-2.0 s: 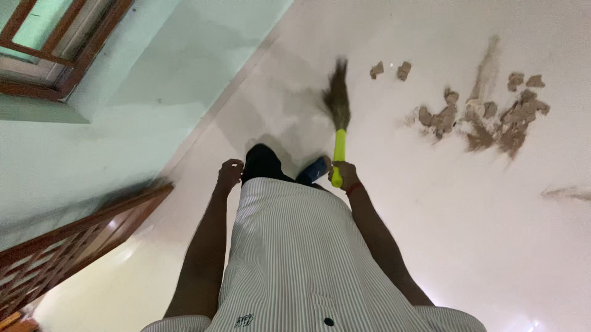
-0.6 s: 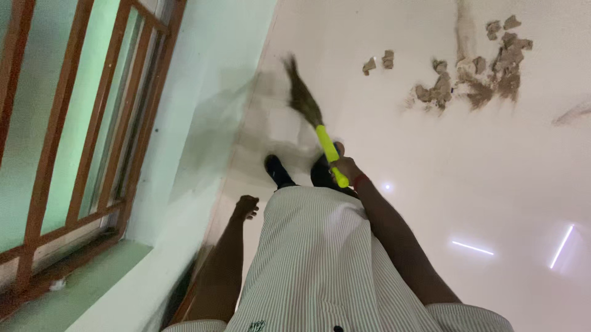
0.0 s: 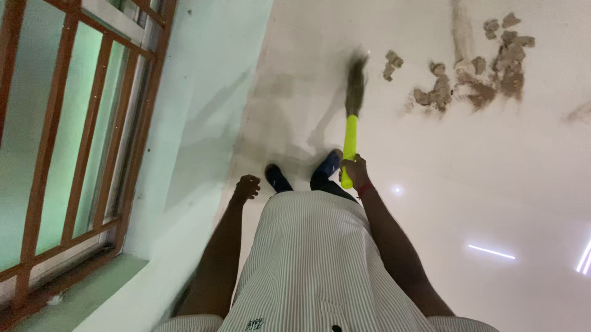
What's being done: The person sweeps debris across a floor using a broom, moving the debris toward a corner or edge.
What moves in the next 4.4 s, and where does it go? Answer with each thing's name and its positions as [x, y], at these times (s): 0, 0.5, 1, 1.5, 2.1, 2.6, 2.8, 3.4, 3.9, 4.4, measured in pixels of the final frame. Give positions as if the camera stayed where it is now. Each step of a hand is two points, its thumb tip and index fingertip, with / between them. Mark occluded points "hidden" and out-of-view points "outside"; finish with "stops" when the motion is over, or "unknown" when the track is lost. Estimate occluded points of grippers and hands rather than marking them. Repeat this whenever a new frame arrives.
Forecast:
grass broom with neon yellow handle: [352, 120] [280, 112] [319, 106] [370, 95] [324, 39] [279, 51] [298, 56] [352, 58] [303, 80] [323, 57]
left hand: [262, 178]/[260, 179] [267, 205]/[267, 209] [275, 205]/[275, 207] [272, 170]/[269, 171] [249, 100]/[248, 103] [250, 124]/[248, 133] [253, 128]/[251, 135] [269, 92]/[267, 97] [261, 111]/[257, 119] [259, 122]/[254, 132]
right hand: [341, 161]/[345, 158] [299, 145]/[301, 144] [331, 139]/[331, 141] [361, 125]/[360, 130] [322, 91]/[323, 88] [288, 86]/[290, 89] [307, 93]/[308, 96] [345, 107]/[352, 105] [330, 116]/[334, 100] [336, 94]/[336, 99]

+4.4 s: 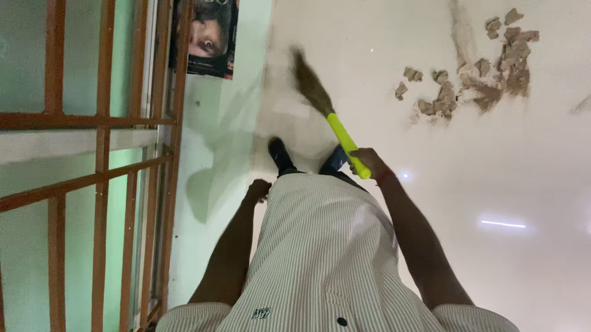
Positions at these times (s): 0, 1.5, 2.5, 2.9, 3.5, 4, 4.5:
grass broom with neon yellow handle: [331, 116] [363, 124] [306, 85] [366, 77] [406, 62] [332, 3] [340, 27]
left hand: [274, 181]/[271, 190] [263, 174]/[261, 178] [265, 164]/[264, 167] [288, 153]/[284, 156] [285, 94]/[280, 98] [290, 77]/[283, 82] [289, 68]/[283, 73]
right hand: [349, 153]/[348, 155] [351, 158]/[351, 159] [318, 123]/[321, 114] [367, 122]/[368, 120] [383, 106]/[391, 105] [344, 57]/[352, 49] [344, 70]/[347, 70]

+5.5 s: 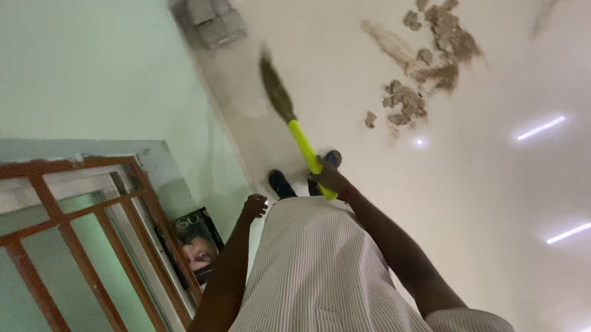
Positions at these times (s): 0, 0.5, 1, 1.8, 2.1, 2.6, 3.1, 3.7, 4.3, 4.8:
grass broom with neon yellow handle: [294, 124] [281, 138] [334, 116] [308, 82] [243, 97] [285, 95] [356, 105] [358, 162] [401, 162] [337, 129]
left hand: [269, 196]/[268, 197] [272, 212]/[271, 214] [269, 187]/[269, 189] [253, 161]/[250, 167] [248, 163]/[247, 167] [249, 167]/[248, 174] [257, 140]/[255, 143] [263, 145]/[259, 148] [285, 136]/[281, 137] [281, 138]/[277, 139]
right hand: [311, 177]/[317, 154] [305, 169]/[304, 154] [345, 152]/[345, 153] [324, 134]/[331, 128] [282, 127]/[285, 118] [304, 133]/[308, 116] [347, 152]/[360, 141] [358, 207]/[367, 198] [383, 227]/[398, 215] [355, 176]/[358, 162]

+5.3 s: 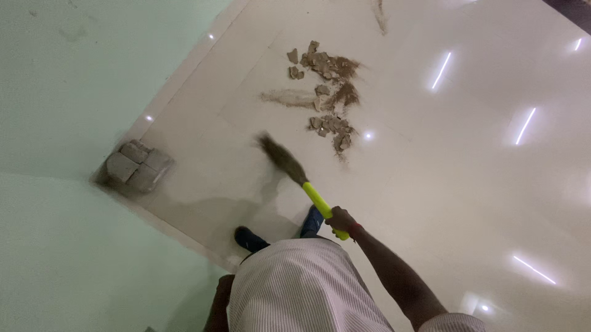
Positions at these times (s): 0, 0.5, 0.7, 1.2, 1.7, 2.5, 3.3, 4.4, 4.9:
grass broom with neon yellow handle: [306, 185] [240, 187] [208, 211] [204, 224] [265, 188] [205, 202] [289, 142] [265, 119] [170, 147]
left hand: [243, 281]/[236, 285] [236, 268]/[231, 272] [226, 260]/[227, 261] [220, 282]/[224, 285] [208, 256]/[210, 259] [218, 285]/[221, 289] [219, 231]/[219, 233] [189, 204]/[191, 210] [147, 201]/[151, 207]
right hand: [325, 221]/[329, 219] [282, 229]/[282, 212] [247, 242]/[248, 219] [244, 232]/[238, 221] [275, 219]/[278, 212] [245, 226]/[238, 206] [302, 177]/[306, 180] [296, 174]/[300, 161] [204, 171]/[209, 159]

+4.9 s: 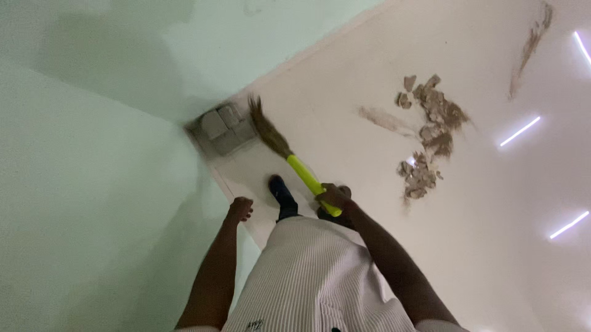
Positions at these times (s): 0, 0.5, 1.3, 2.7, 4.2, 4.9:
grass broom with neon yellow handle: [292, 159] [329, 158] [373, 151] [288, 151] [335, 159] [379, 157]
left hand: [254, 199]/[253, 204] [266, 206]/[263, 212] [276, 198]/[273, 201] [259, 235]/[261, 236] [259, 193]/[258, 194] [270, 193]/[267, 195]
right hand: [314, 197]/[319, 184] [340, 193]/[341, 180] [380, 205]/[387, 187] [324, 177]/[320, 159] [350, 199]/[358, 183] [373, 209]/[377, 208]

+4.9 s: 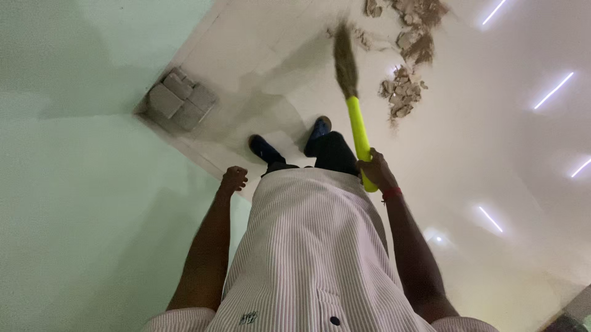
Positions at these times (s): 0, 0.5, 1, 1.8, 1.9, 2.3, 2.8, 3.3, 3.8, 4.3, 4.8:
grass broom with neon yellow handle: [353, 101] [266, 95] [335, 87] [413, 74] [411, 65] [318, 46] [255, 62] [333, 37] [342, 45] [300, 73] [364, 76]
brown debris chunks and dust: [412, 48] [412, 48] [412, 48] [427, 35] [419, 39] stops
left hand: [249, 170]/[246, 172] [249, 183]/[248, 181] [273, 169]/[270, 174] [259, 117]/[256, 120] [261, 115]/[258, 118] [259, 119]/[254, 122] [249, 154]/[250, 157] [228, 111]/[228, 115] [253, 107]/[249, 113] [254, 105]/[251, 109] [263, 109]/[259, 114]
right hand: [359, 161]/[363, 158] [309, 132]/[304, 112] [356, 131]/[356, 114] [391, 117]/[396, 116] [396, 117]/[402, 111] [356, 100]/[356, 77] [301, 87]/[295, 71] [331, 77]/[334, 75] [347, 109]/[359, 91] [321, 115]/[323, 99] [362, 117]/[358, 121]

